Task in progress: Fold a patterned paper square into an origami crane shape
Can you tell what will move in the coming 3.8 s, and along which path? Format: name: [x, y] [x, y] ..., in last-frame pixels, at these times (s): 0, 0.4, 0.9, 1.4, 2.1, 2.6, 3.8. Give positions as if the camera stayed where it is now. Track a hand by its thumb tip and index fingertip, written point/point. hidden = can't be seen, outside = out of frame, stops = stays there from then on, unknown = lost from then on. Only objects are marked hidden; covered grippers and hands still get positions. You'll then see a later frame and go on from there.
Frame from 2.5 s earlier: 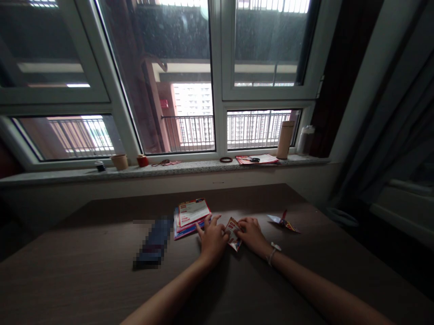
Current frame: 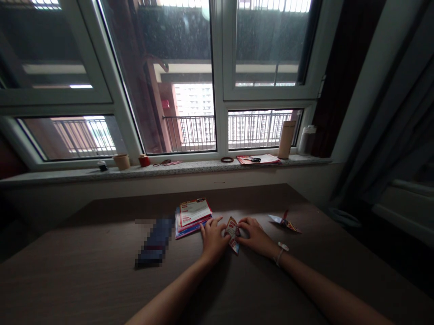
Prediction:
left hand: [227, 236]/[229, 231] [232, 241]/[230, 229] [233, 241]/[231, 229] [235, 242]/[230, 228] [236, 243]/[230, 229] [235, 242]/[230, 229] [229, 230]/[229, 235]
right hand: [236, 239]/[235, 230] [236, 239]/[236, 231] [238, 236]/[237, 231] [238, 235]/[237, 230] [240, 232]/[239, 232] [240, 232]/[240, 234] [238, 229]/[237, 230]

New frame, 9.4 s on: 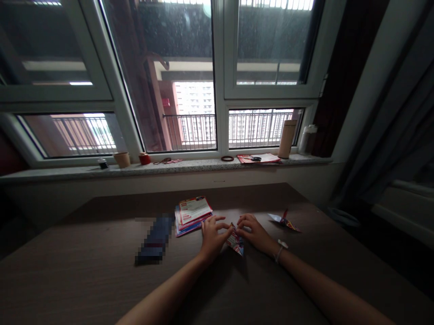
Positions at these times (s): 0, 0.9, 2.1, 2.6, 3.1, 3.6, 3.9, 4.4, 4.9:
left hand: [231, 229]/[231, 230] [230, 228]/[230, 229] [228, 223]/[228, 220] [229, 224]/[227, 225] [228, 226]/[226, 229] stops
right hand: [236, 230]/[238, 232] [235, 232]/[236, 232] [240, 227]/[239, 230] [237, 232]/[235, 230] [237, 235]/[235, 231] [234, 243]/[234, 232] [234, 245]/[234, 231] stops

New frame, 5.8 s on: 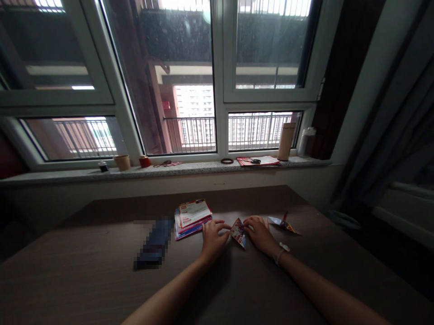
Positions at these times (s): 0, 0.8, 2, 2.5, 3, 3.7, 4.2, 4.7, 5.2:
right hand: [245, 226]/[242, 229] [239, 231]/[238, 234] [239, 232]/[238, 234] [232, 240]/[237, 234] [233, 244]/[238, 233] [232, 250]/[237, 233] [239, 260]/[237, 233] [238, 241]/[239, 234] [241, 232]/[241, 234]

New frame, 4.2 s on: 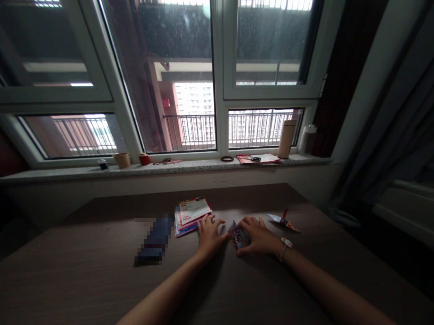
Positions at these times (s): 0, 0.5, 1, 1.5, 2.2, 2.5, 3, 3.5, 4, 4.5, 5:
left hand: [227, 234]/[225, 223] [226, 234]/[225, 225] [227, 232]/[228, 231] [227, 233]/[228, 233] [228, 232]/[228, 233] [228, 232]/[229, 232] [228, 231]/[228, 234] [229, 230]/[230, 232] [229, 230]/[230, 230] stops
right hand: [239, 257]/[236, 231] [237, 238]/[238, 231] [240, 229]/[240, 231] [240, 230]/[240, 232] [239, 232]/[239, 233] [239, 232]/[239, 233] [238, 234]/[239, 235] stops

